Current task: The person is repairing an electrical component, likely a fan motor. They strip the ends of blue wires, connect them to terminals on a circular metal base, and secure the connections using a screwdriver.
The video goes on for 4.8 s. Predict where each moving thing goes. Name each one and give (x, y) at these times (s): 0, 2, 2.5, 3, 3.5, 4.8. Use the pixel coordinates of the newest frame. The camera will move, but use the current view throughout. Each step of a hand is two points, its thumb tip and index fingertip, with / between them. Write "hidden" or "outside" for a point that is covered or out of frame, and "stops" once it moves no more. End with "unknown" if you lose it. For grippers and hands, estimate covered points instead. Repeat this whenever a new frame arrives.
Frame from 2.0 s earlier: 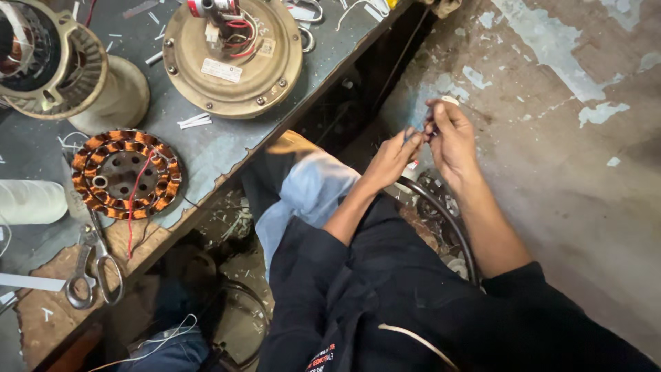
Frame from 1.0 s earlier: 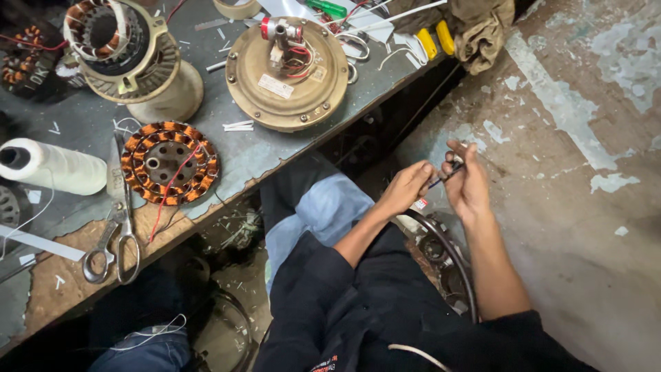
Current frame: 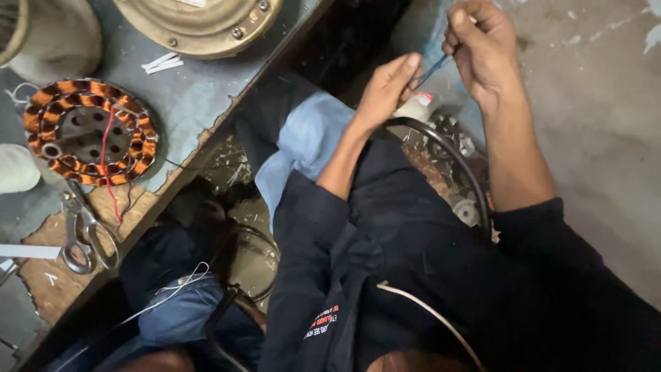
blue twin test wire: (432, 70) (477, 55) (392, 146) (426, 117) (424, 110) (355, 81)
left hand: (412, 60)/(415, 82) (321, 90)/(334, 112) (354, 112)/(364, 127) (335, 107)/(357, 129) (320, 108)/(346, 115) (270, 106)/(270, 96)

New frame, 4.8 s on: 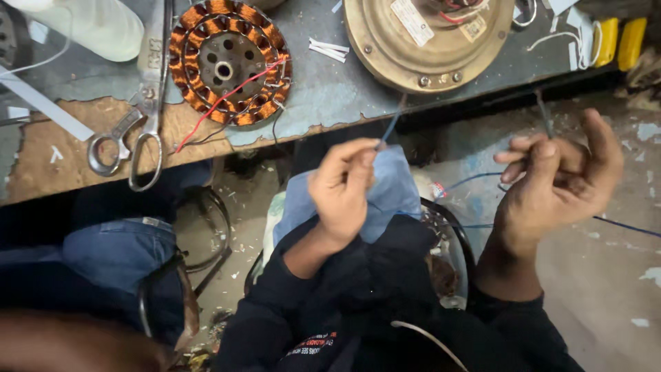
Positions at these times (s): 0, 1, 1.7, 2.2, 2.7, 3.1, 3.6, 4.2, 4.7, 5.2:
blue twin test wire: (454, 186) (423, 155) (425, 153) (427, 152) (425, 147) (426, 142) (423, 140) (441, 158) (451, 167) (515, 203)
left hand: (369, 154)/(372, 145) (406, 81)/(398, 60) (408, 70)/(404, 51) (407, 69)/(402, 51) (407, 61)/(403, 40) (402, 57)/(398, 39) (399, 47)/(396, 31) (435, 106)/(434, 85) (401, 154)/(399, 143) (463, 193)/(467, 182)
right hand: (551, 141)/(563, 131) (541, 83)/(561, 86) (541, 84)/(561, 87) (542, 81)/(559, 85) (537, 75)/(554, 76) (520, 59)/(536, 55) (509, 51)/(523, 45) (583, 97)/(597, 99) (525, 145)/(531, 143) (480, 171)/(466, 167)

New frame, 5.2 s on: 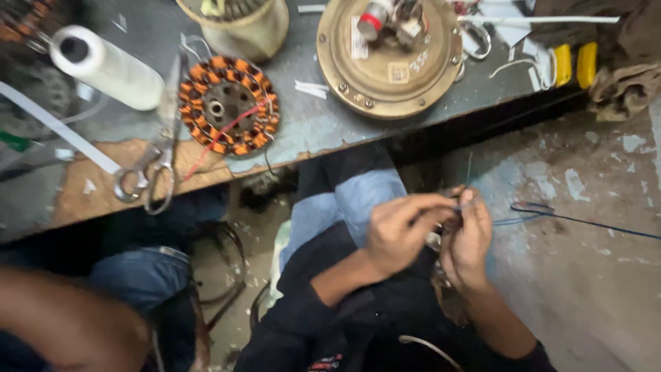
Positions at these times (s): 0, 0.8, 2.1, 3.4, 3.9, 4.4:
blue twin test wire: (501, 221) (467, 219) (496, 217) (472, 216) (474, 214) (416, 219)
left hand: (443, 211)/(446, 201) (455, 197)/(454, 189) (461, 198)/(461, 190) (449, 163)/(448, 156) (453, 159)/(451, 153) (459, 151)/(455, 146)
right hand: (469, 193)/(456, 190) (410, 189)/(397, 189) (457, 183)/(450, 183) (441, 173)/(428, 171) (445, 165)/(431, 161) (443, 160)/(435, 148)

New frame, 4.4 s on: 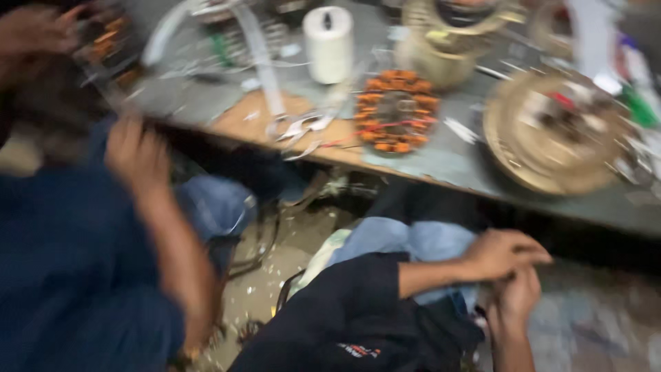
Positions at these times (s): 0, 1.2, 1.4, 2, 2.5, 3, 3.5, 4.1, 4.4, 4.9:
blue twin test wire: (465, 302) (515, 326) (515, 329) (543, 334) (525, 272) (492, 273) (495, 270) stops
left hand: (545, 261)/(540, 255) (528, 263)/(528, 259) (526, 263)/(527, 259) (527, 269)/(531, 262) (488, 202)/(488, 188) (534, 173)/(534, 159) (540, 172)/(540, 159) (542, 170)/(542, 157) (544, 168)/(546, 154) (548, 169)/(550, 155)
right hand: (519, 261)/(516, 246) (507, 267)/(491, 260) (505, 266)/(488, 261) (529, 280)/(523, 273) (592, 267)/(611, 268) (605, 215)/(616, 213) (599, 211)/(610, 210) (596, 210)/(611, 205) (596, 205)/(609, 203) (599, 200)/(612, 195)

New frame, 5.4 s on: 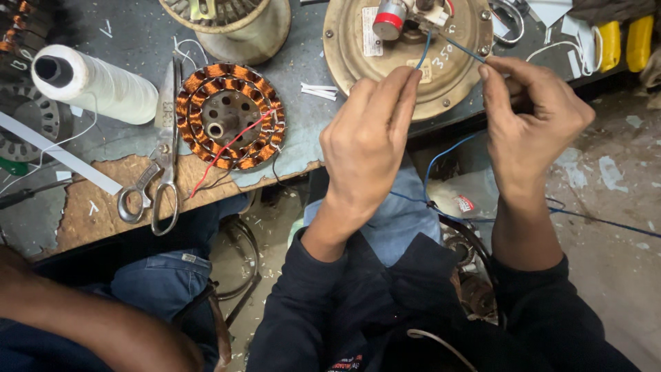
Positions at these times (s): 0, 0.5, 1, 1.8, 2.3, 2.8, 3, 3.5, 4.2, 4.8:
blue twin test wire: (429, 204) (425, 199) (424, 196) (416, 185) (418, 181) (422, 180) (425, 183) (432, 197) (496, 228) (416, 233)
left hand: (416, 80)/(406, 68) (415, 83)/(409, 66) (411, 84)/(412, 64) (398, 85)/(403, 52) (404, 78)/(407, 48) (411, 77)/(409, 54) (413, 77)/(409, 58) (408, 120)/(398, 102) (413, 199)/(420, 192) (361, 225)/(365, 229)
right hand: (491, 69)/(497, 60) (492, 64)/(500, 51) (494, 63)/(502, 50) (494, 61)/(501, 50) (498, 53)/(508, 45) (501, 48)/(510, 39) (499, 50)/(508, 39) (516, 70)/(526, 66) (416, 203)/(426, 194) (529, 5)/outside

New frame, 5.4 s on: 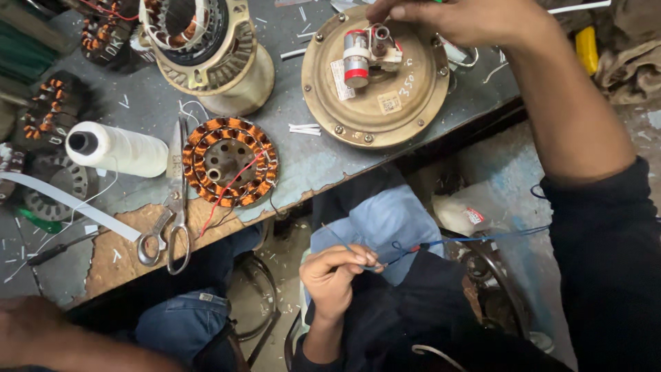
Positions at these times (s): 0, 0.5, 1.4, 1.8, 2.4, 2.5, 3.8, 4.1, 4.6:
round beige fan motor housing: (375, 76) (376, 80) (369, 93) stops
left hand: (357, 257)/(361, 259) (336, 254)/(339, 259) (317, 266)/(318, 270) (310, 274)/(316, 272) (315, 277)/(321, 273) (316, 277)/(322, 273) (327, 272)/(332, 268) (330, 265)/(334, 268) (332, 262)/(336, 267)
right hand: (392, 14)/(376, 17) (422, 38)/(407, 31) (405, 85)/(407, 70) (411, 82)/(411, 64) (403, 92)/(408, 71) (402, 93)/(407, 69) (417, 81)/(410, 66) (419, 77)/(409, 67) (407, 83)/(416, 73)

